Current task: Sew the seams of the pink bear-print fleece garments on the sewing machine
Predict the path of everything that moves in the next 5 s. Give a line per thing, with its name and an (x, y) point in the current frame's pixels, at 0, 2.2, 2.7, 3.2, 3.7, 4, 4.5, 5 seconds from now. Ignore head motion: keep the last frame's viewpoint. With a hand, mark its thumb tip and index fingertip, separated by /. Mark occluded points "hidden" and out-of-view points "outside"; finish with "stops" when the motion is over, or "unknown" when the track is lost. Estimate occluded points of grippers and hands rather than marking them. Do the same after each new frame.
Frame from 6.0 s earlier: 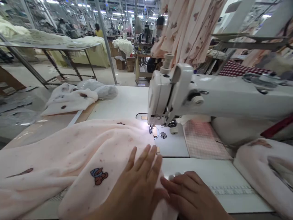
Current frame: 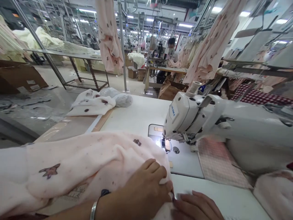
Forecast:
pink bear-print fleece garment: (96, 168) (86, 185) (89, 181) (91, 177) (99, 168) (103, 162) (108, 158) (113, 153)
left hand: (171, 197)/(168, 193) (151, 144)/(154, 148) (152, 142)/(155, 143) (165, 185)/(164, 161) (166, 192)/(168, 165) (167, 180)/(168, 157) (165, 168)/(165, 162) (161, 158)/(163, 162)

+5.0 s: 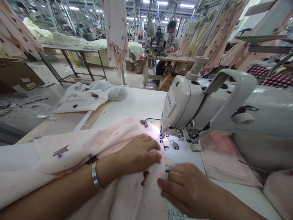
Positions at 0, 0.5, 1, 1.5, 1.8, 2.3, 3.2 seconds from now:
pink bear-print fleece garment: (101, 153) (111, 148) (104, 144) (112, 135) (110, 142) (110, 141) (110, 138)
left hand: (157, 156)/(160, 160) (160, 136)/(154, 140) (153, 138)/(157, 129) (157, 127)/(160, 126) (155, 177)/(153, 179) (161, 178)/(159, 175) (161, 159)/(160, 149)
right hand: (164, 191)/(160, 186) (168, 158)/(164, 155) (166, 156)/(169, 163) (176, 154)/(172, 153) (168, 171)/(163, 172) (171, 172)/(171, 177) (169, 163)/(169, 169)

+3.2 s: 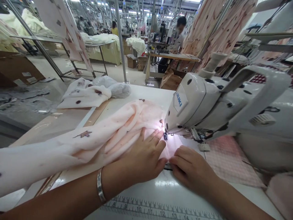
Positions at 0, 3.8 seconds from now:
pink bear-print fleece garment: (114, 134) (79, 174)
left hand: (165, 157)/(164, 147) outside/(20, 120)
right hand: (173, 161)/(172, 167) (207, 189)/(198, 180)

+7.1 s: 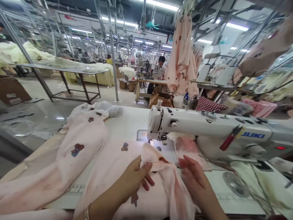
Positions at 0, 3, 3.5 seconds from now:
pink bear-print fleece garment: (94, 168) (97, 157) (101, 157)
narrow pink fleece piece: (167, 183) (143, 178) (153, 189)
left hand: (154, 162)/(152, 165) (152, 160)/(151, 149) (153, 172)/(151, 163)

